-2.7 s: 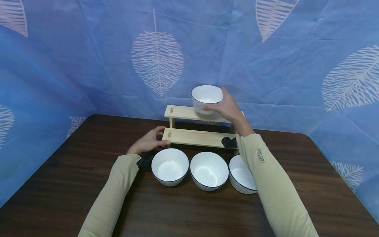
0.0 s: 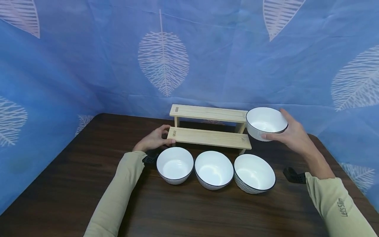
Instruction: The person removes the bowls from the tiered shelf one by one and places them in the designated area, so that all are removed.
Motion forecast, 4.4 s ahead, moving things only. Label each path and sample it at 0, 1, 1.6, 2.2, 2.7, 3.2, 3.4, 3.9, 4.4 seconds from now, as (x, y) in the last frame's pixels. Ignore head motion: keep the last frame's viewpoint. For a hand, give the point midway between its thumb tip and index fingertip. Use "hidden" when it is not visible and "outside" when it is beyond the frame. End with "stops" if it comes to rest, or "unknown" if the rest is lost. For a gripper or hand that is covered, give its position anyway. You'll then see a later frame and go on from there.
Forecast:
white bowl with dark rim: (266, 123) (278, 133) (283, 139) (288, 146) (290, 154) (291, 161) (292, 164) (293, 168) (296, 173)
right hand: (278, 120) (289, 129) (294, 135) (299, 142) (302, 150) (304, 156) (305, 158) (306, 163) (306, 169)

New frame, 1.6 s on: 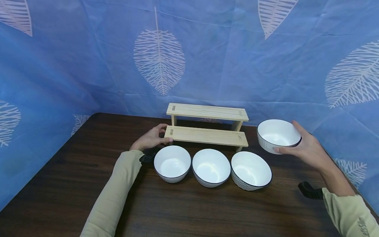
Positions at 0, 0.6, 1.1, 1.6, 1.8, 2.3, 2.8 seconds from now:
white bowl with dark rim: (278, 136) (283, 143) (285, 151) (286, 158) (288, 160) (289, 165) (291, 170)
right hand: (289, 132) (294, 140) (297, 147) (299, 153) (300, 155) (301, 160) (301, 165)

